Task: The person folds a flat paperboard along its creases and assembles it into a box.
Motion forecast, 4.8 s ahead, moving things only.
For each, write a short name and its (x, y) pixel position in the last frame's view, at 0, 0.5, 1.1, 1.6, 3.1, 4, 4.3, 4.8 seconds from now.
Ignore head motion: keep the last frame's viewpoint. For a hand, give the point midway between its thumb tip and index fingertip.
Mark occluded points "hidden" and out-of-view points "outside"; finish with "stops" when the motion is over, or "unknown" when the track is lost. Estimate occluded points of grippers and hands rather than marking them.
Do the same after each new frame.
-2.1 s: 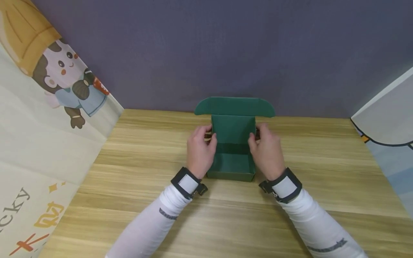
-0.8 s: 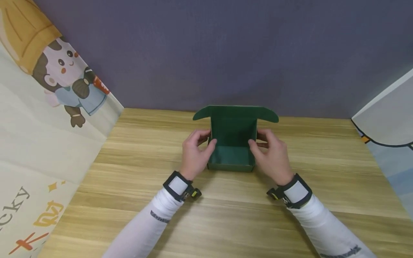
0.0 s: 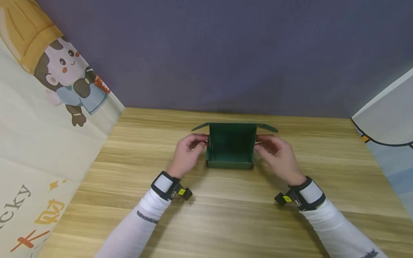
green paperboard box: (232, 145) (231, 150) (231, 151) (232, 151) (232, 158) (231, 159) (230, 162) (233, 157)
left hand: (208, 141) (198, 133) (202, 131) (211, 138) (214, 149) (214, 151) (212, 153) (215, 151)
right hand: (259, 143) (264, 144) (270, 138) (263, 144) (254, 153) (254, 154) (253, 157) (256, 155)

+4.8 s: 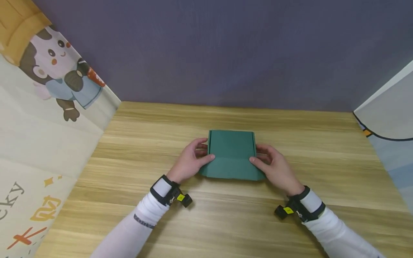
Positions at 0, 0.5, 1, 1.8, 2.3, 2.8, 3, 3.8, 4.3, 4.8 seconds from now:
green paperboard box: (232, 154) (233, 153) (234, 148) (239, 144) (234, 151) (235, 152) (233, 151) (233, 149) stops
left hand: (213, 148) (213, 147) (216, 151) (217, 132) (209, 137) (207, 138) (206, 138) (200, 139) (203, 139) (205, 139)
right hand: (256, 152) (257, 152) (260, 153) (262, 135) (260, 145) (261, 143) (260, 140) (274, 141) (272, 141) (267, 141)

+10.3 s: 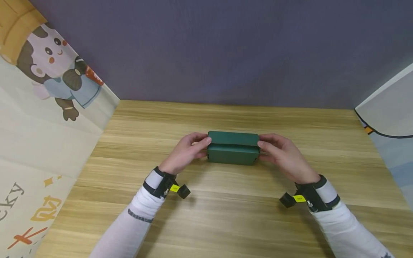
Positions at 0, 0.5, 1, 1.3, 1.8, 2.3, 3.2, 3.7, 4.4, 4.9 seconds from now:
green paperboard box: (233, 148) (233, 148) (233, 147) (233, 147) (233, 148) (233, 148) (233, 141) (235, 136) (235, 140) (234, 143)

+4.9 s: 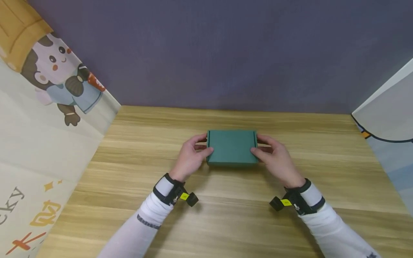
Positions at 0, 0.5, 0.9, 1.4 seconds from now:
left hand: (213, 142) (216, 136) (218, 134) (216, 139)
right hand: (256, 142) (256, 136) (257, 134) (256, 140)

